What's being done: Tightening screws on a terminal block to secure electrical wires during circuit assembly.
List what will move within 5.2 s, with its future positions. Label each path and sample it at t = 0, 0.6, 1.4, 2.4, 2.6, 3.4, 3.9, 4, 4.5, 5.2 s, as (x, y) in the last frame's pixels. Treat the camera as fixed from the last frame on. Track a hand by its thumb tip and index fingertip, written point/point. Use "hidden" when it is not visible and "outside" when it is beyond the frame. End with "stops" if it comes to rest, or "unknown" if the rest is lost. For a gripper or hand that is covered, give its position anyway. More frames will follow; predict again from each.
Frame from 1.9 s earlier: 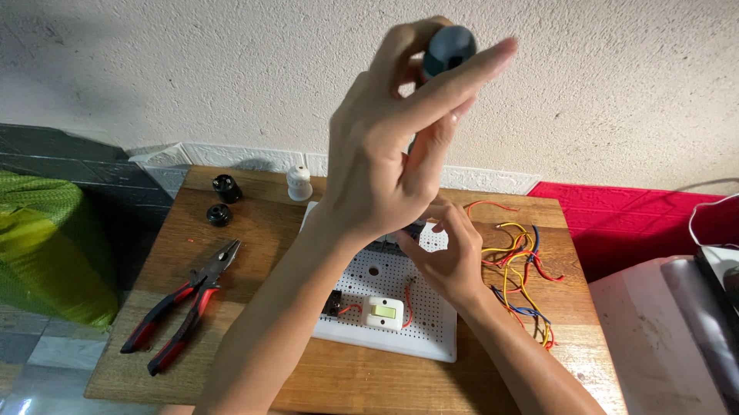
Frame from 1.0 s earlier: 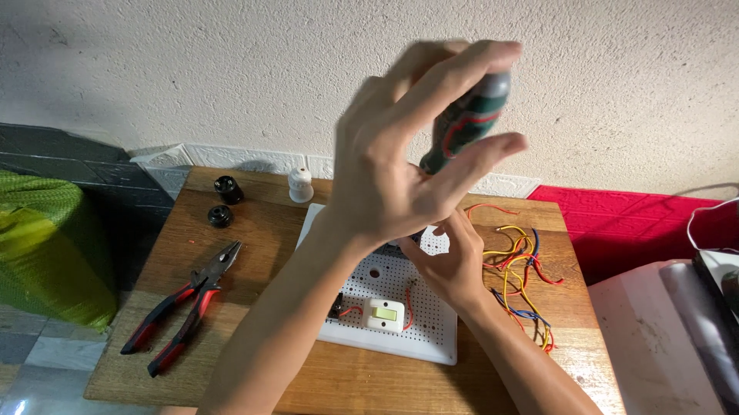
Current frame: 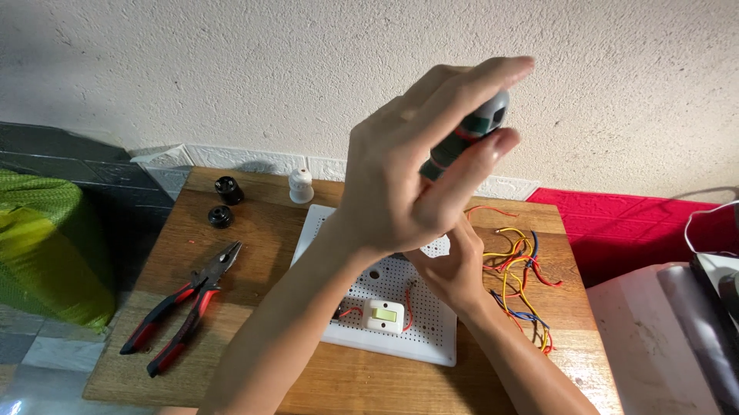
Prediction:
green and grey screwdriver: (464, 138) (460, 139) (474, 138) (479, 139) (474, 136) (486, 123) (474, 131) (484, 135) (475, 137) (475, 119)
left hand: (507, 135)/(522, 72) (517, 144)/(519, 70) (523, 142)/(527, 68) (519, 147)/(540, 85) (515, 147)/(538, 92) (509, 149)/(523, 63) (519, 142)/(516, 66) (522, 158)/(536, 72) (513, 153)/(534, 79) (500, 137)/(533, 67)

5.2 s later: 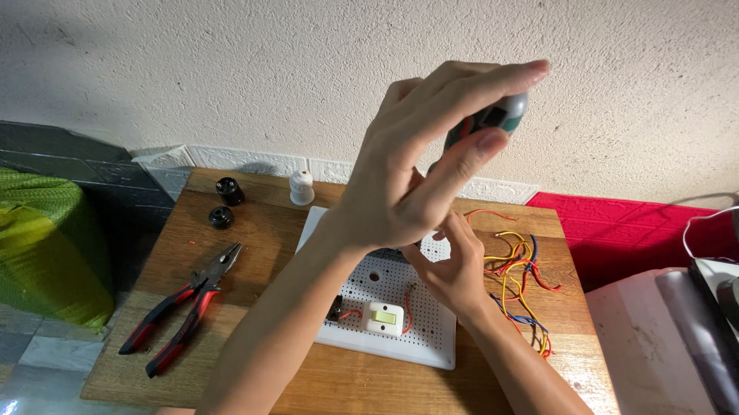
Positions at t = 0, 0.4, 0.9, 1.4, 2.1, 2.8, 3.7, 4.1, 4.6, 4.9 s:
green and grey screwdriver: (479, 124) (480, 130) (473, 139) (483, 131) (465, 133) (479, 148) (468, 145) (482, 126) (476, 140) (480, 133)
left hand: (504, 142)/(536, 75) (511, 144)/(531, 75) (529, 166)/(522, 80) (504, 151)/(534, 84) (517, 141)/(513, 76) (530, 149)/(525, 83) (533, 156)/(521, 91) (488, 132)/(523, 52) (535, 149)/(519, 76) (516, 148)/(542, 76)
right hand: (408, 239)/(421, 221) (411, 241)/(423, 228) (410, 241)/(422, 217) (402, 240)/(416, 226) (411, 241)/(422, 226) (413, 247)/(425, 225) (411, 244)/(424, 218) (401, 241)/(416, 223) (412, 244)/(428, 237) (408, 242)/(421, 224)

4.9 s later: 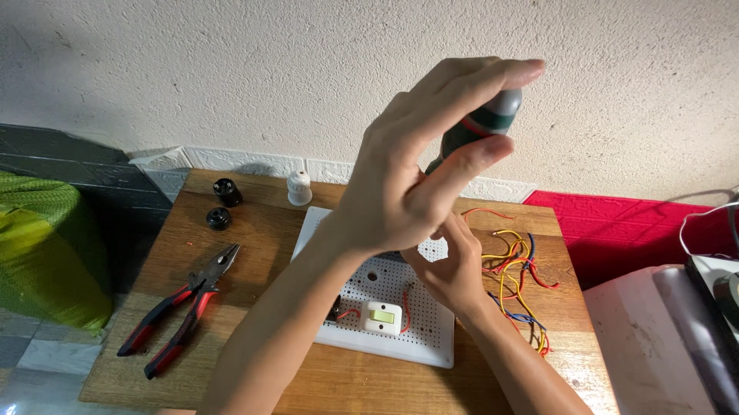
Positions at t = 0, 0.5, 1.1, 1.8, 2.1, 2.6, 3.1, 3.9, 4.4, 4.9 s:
green and grey screwdriver: (473, 129) (475, 142) (468, 139) (469, 139) (464, 140) (456, 136) (459, 126) (451, 128) (447, 120) (464, 114)
left hand: (509, 143)/(533, 71) (516, 139)/(513, 69) (504, 141)/(527, 80) (484, 159)/(525, 96) (519, 146)/(504, 77) (471, 146)/(506, 90) (500, 136)/(511, 72) (509, 127)/(492, 63) (486, 117)/(493, 55) (488, 127)/(517, 68)
right hand: (405, 240)/(418, 222) (413, 250)/(428, 243) (408, 244)/(421, 220) (395, 239)/(412, 223) (408, 243)/(424, 231) (395, 242)/(413, 224) (405, 241)/(418, 224) (404, 239)/(415, 236) (415, 232)/(412, 226) (410, 226)/(409, 225)

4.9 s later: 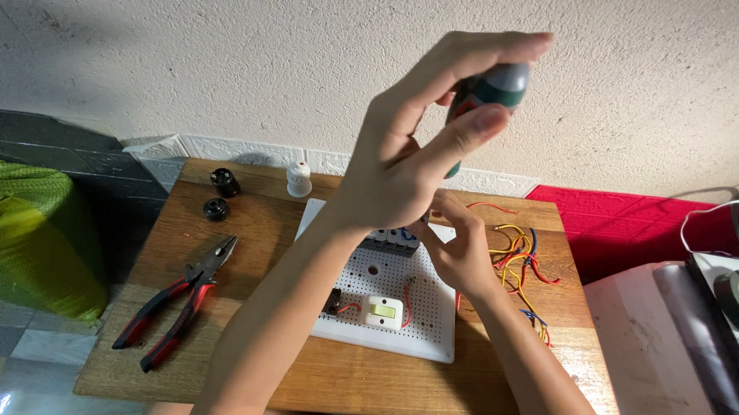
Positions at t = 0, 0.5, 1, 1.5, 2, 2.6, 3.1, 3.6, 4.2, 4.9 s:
green and grey screwdriver: (478, 101) (452, 106) (458, 108) (463, 112) (456, 109) (455, 110) (457, 103) (456, 113) (457, 110) (454, 107)
left hand: (504, 116)/(537, 52) (499, 97)/(500, 39) (492, 120)/(515, 54) (508, 113)/(514, 53) (495, 117)/(511, 57) (495, 120)/(512, 60) (496, 111)/(506, 38) (508, 105)/(501, 40) (503, 109)/(506, 46) (496, 114)/(504, 47)
right hand: (413, 219)/(412, 218) (413, 223)/(412, 214) (410, 223)/(411, 199) (421, 226)/(415, 218) (409, 224)/(408, 198) (410, 225)/(411, 199) (410, 224)/(410, 202) (414, 223)/(416, 222) (412, 223)/(409, 207) (410, 225)/(414, 202)

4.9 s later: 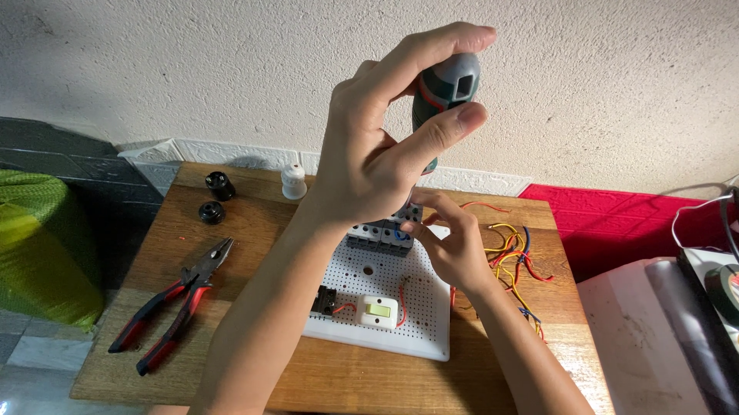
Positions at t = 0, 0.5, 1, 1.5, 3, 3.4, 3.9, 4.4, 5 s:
green and grey screwdriver: (439, 105) (439, 109) (440, 113) (440, 107) (449, 118) (440, 108) (452, 108) (454, 108) (459, 114)
left hand: (479, 111)/(485, 47) (476, 120)/(485, 51) (475, 126)/(486, 53) (482, 106)/(486, 41) (489, 147)/(497, 56) (484, 110)/(489, 41) (491, 123)/(502, 47) (488, 124)/(507, 49) (499, 129)/(507, 50)

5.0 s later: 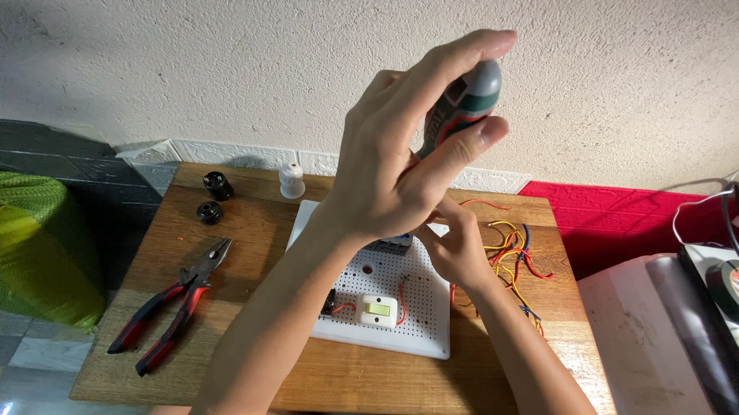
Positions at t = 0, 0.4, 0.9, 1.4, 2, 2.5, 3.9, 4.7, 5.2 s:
green and grey screwdriver: (456, 111) (446, 106) (463, 106) (441, 136) (382, 187) (363, 194) (300, 174) (273, 180) (277, 173)
short bent blue wire: hidden hidden hidden hidden (454, 202) (454, 202) (428, 197) (285, 215) hidden
left hand: (496, 126)/(503, 45) (484, 127)/(491, 21) (502, 124)/(480, 41) (460, 167)/(407, 52) (399, 205)/(402, 161) (374, 229)/(378, 171) (335, 185)/(319, 181) (322, 201)/(316, 191) (325, 198)/(315, 191)
right hand: (411, 220)/(405, 209) (403, 220)/(404, 199) (412, 222)/(407, 213) (429, 219)/(431, 189) (517, 237)/(522, 216) (514, 238)/(516, 219) (438, 209)/(439, 198) (339, 204)/(320, 161) (287, 188)/(272, 136)

